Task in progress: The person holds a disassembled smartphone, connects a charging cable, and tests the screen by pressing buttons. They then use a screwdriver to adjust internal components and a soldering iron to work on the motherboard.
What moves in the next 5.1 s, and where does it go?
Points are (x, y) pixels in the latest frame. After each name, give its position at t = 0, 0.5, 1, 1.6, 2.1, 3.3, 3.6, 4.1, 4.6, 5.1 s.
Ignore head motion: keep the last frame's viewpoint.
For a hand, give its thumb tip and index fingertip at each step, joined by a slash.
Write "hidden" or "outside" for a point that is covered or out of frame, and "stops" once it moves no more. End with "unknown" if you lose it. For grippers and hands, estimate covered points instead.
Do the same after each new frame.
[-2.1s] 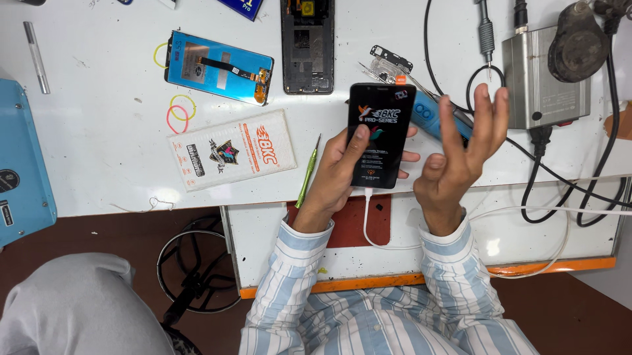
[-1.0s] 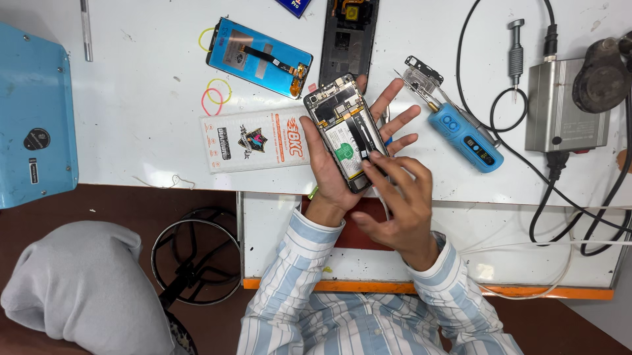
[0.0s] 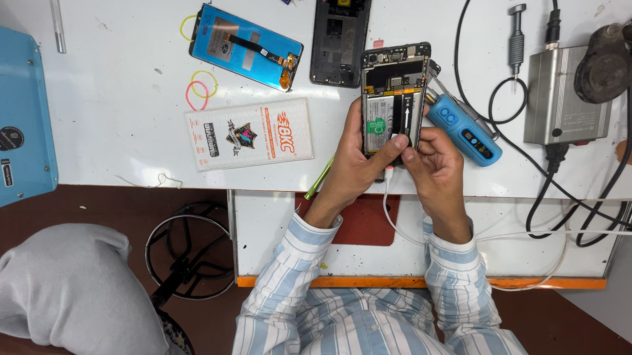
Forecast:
disassembled smartphone: (393, 104) (388, 111) (384, 118) (403, 134) (404, 131) (423, 142) (399, 127) stops
left hand: (405, 137)/(393, 97) (401, 134)/(386, 99) (398, 137)/(384, 103) (414, 148)/(399, 113) (406, 141)/(400, 109) (425, 165)/(417, 124) (412, 140)/(395, 105) (408, 139)/(392, 103) (403, 132)/(387, 92) (407, 139)/(389, 96)
right hand: (405, 149)/(405, 137) (402, 153)/(404, 144) (395, 156)/(396, 153) (423, 157)/(443, 116) (401, 153)/(423, 121) (437, 147)/(435, 126) (424, 153)/(423, 111) (410, 157)/(420, 106) (431, 143)/(422, 102) (430, 143)/(423, 104)

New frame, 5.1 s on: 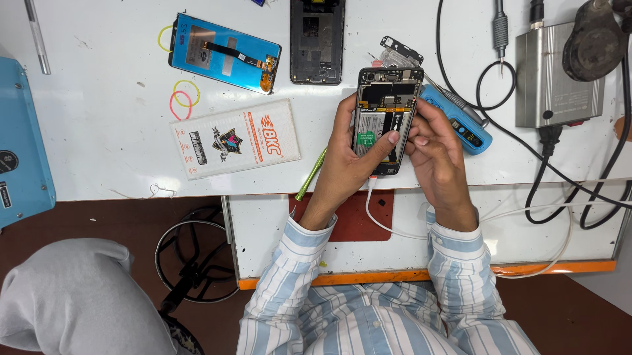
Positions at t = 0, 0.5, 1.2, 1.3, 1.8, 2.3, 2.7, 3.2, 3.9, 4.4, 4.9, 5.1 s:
disassembled smartphone: (385, 121) (385, 121) (385, 120) (385, 121) (351, 110) (340, 107) (346, 108) (342, 108) (337, 114) (346, 135) (363, 209) (357, 221)
blue cordless soldering iron: (457, 121) (457, 121) (457, 121) (457, 121) (457, 121) (457, 121) (451, 120) (467, 109) (459, 98) (456, 92) stops
metal and black motherboard cover plate: (400, 54) (400, 54) (400, 54) (400, 54) (400, 54) (400, 54) (400, 54) (400, 54) (399, 65) (410, 83) (413, 142) (417, 195)
metal tweezers: (392, 73) (392, 73) (392, 73) (392, 73) (392, 73) (392, 73) (436, 70) (466, 53) (445, 52) (432, 52) stops
left hand: (395, 135)/(375, 94) (395, 135)/(375, 94) (395, 135)/(374, 92) (396, 134)/(374, 91) (368, 121)/(342, 85) (358, 116)/(327, 84) (363, 117)/(333, 83) (360, 115)/(332, 83) (342, 117)/(323, 86) (348, 137)/(336, 105) (366, 210)/(361, 178) (361, 225)/(354, 193)
right hand: (420, 137)/(411, 98) (420, 138)/(411, 99) (420, 139)/(412, 99) (420, 139)/(412, 100) (437, 126)/(425, 110) (440, 121)/(455, 114) (430, 121)/(458, 106) (444, 116)/(480, 96) (398, 89)/(418, 58) (415, 90)/(427, 88) (413, 146)/(424, 139) (422, 195)/(429, 186)

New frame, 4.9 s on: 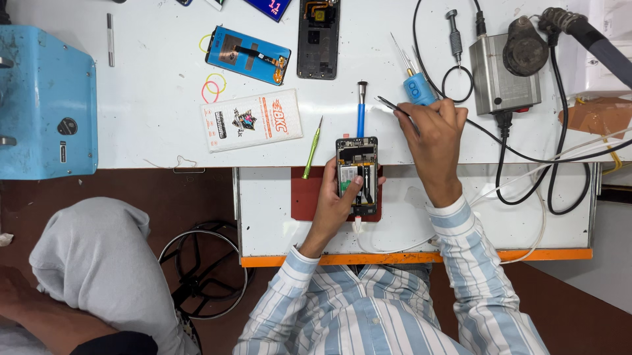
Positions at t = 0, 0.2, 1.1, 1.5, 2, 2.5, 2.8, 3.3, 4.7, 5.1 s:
disassembled smartphone: (357, 177) (352, 185) (345, 210) (347, 209) (357, 211) (358, 212) (357, 212) (361, 211) (366, 225) (367, 227)
metal and black motherboard cover plate: (393, 106) (401, 154) (399, 209) (387, 217) (395, 213) (399, 215) (401, 218) (377, 243) (369, 211) (370, 213)
left hand: (360, 176)/(354, 152) (356, 186)/(349, 161) (347, 212)/(342, 192) (343, 215)/(344, 190) (357, 226)/(354, 192) (358, 229)/(355, 194) (359, 227)/(353, 192) (349, 209)/(358, 191) (365, 218)/(366, 209) (363, 216)/(365, 216)
right hand: (395, 117)/(402, 108) (406, 159)/(412, 153) (390, 228)/(392, 216) (381, 230)/(383, 221) (391, 228)/(388, 220) (394, 230)/(392, 223) (394, 230)/(394, 220) (383, 241)/(380, 227) (382, 210)/(382, 194) (378, 210)/(380, 195)

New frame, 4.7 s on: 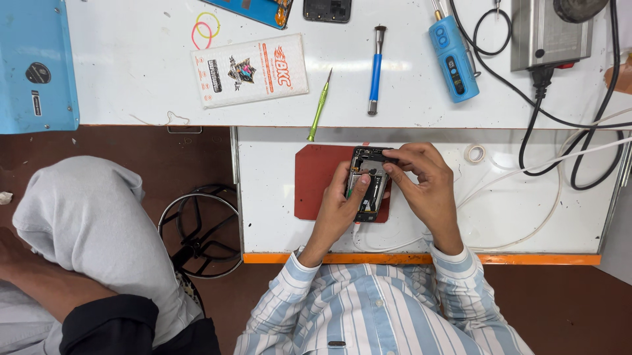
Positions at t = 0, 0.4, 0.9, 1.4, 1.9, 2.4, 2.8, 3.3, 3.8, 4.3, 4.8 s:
disassembled smartphone: (367, 184) (368, 186) (369, 188) (367, 188) (368, 188) (369, 187) (369, 186) (380, 192) (379, 194) (383, 193) (382, 190)
metal and black motherboard cover plate: (371, 163) (372, 164) (372, 165) (370, 165) (370, 164) (370, 163) (369, 159) (384, 169) (382, 181) (390, 185) (389, 181)
left hand: (367, 176)/(369, 169) (365, 174)/(367, 175) (365, 175)/(367, 176) (366, 175)/(365, 178) (371, 177)/(368, 174) (369, 174)/(367, 175) (367, 170)/(367, 173) (372, 178)/(375, 181) (378, 185)/(373, 186) (389, 196)/(379, 193) (389, 192)/(378, 190)
right hand: (386, 168)/(387, 151) (382, 168)/(385, 151) (384, 169)/(390, 147) (384, 168)/(388, 152) (379, 181)/(380, 155) (379, 177)/(381, 154) (376, 176)/(377, 152) (394, 177)/(400, 148) (395, 183)/(392, 177) (386, 190)/(387, 181) (388, 182)/(387, 173)

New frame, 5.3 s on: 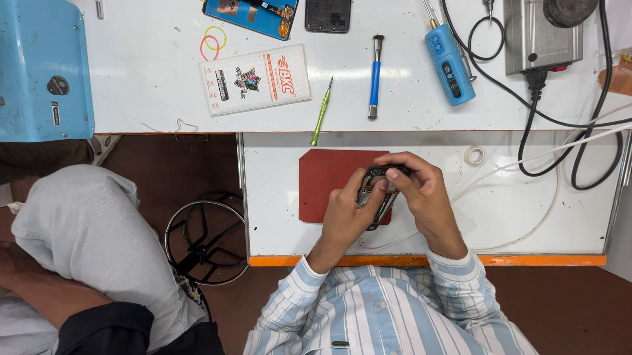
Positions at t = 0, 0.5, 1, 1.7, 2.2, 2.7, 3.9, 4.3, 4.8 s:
disassembled smartphone: (379, 195) (370, 198) (358, 201) (341, 199) stops
blue cordless soldering iron: (449, 65) (449, 65) (449, 65) (449, 65) (449, 65) (438, 61) (432, 55) (446, 120) (438, 165)
metal and black motherboard cover plate: (383, 176) (374, 171) (361, 176) (344, 174) (342, 170) (344, 172) stops
left hand: (383, 183)/(378, 181) (370, 172)/(376, 169) (360, 180)/(360, 169) (344, 177)/(344, 165) (342, 175)/(345, 177) (343, 175)/(344, 163) (343, 176)/(347, 173) stops
right hand: (387, 173)/(379, 164) (394, 183)/(390, 167) (374, 180)/(373, 179) (332, 49)/(326, 27) (351, 72)/(352, 53) (422, 82)/(432, 61) (415, 71)/(447, 35) (433, 133)/(461, 109) (436, 182)/(448, 160)

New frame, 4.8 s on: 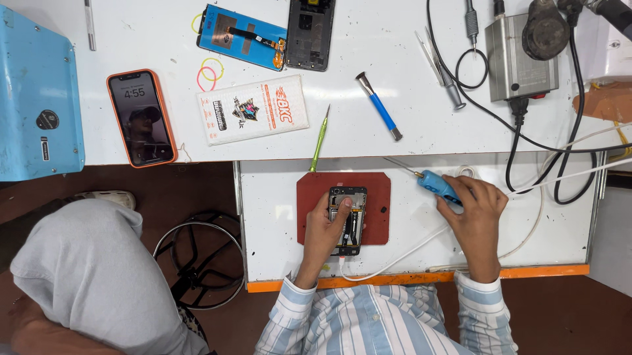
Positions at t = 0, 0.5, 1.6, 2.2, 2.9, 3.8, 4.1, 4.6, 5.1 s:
disassembled smartphone: (347, 221) (348, 222) (345, 214) (347, 214) (353, 219) (362, 223) (364, 223) (356, 224) (351, 217)
blue cordless soldering iron: (440, 187) (453, 195) (436, 204) stops
metal and black motherboard cover plate: (349, 197) (352, 198) (347, 189) (348, 189) (354, 194) (364, 206) (366, 206) (359, 198) (354, 192)
gray metal screwdriver: (451, 90) (451, 90) (451, 90) (451, 90) (451, 90) (451, 90) (451, 90) (451, 90) (458, 135)
left hand: (350, 201)/(351, 194) (352, 202)/(351, 193) (348, 194)/(350, 190) (350, 193)/(352, 192) (355, 198)/(358, 193) (367, 218)/(362, 207) (369, 217)/(364, 208) (359, 200)/(363, 197) (356, 194)/(354, 193)
right hand: (435, 200)/(445, 179) (457, 209)/(464, 193) (391, 60)/(390, 53) (362, 23)/(364, 18) (386, 185)/(388, 177) (375, 211)/(377, 200) (378, 209)/(381, 198) (445, 123)/(453, 119) (451, 141)/(462, 132)

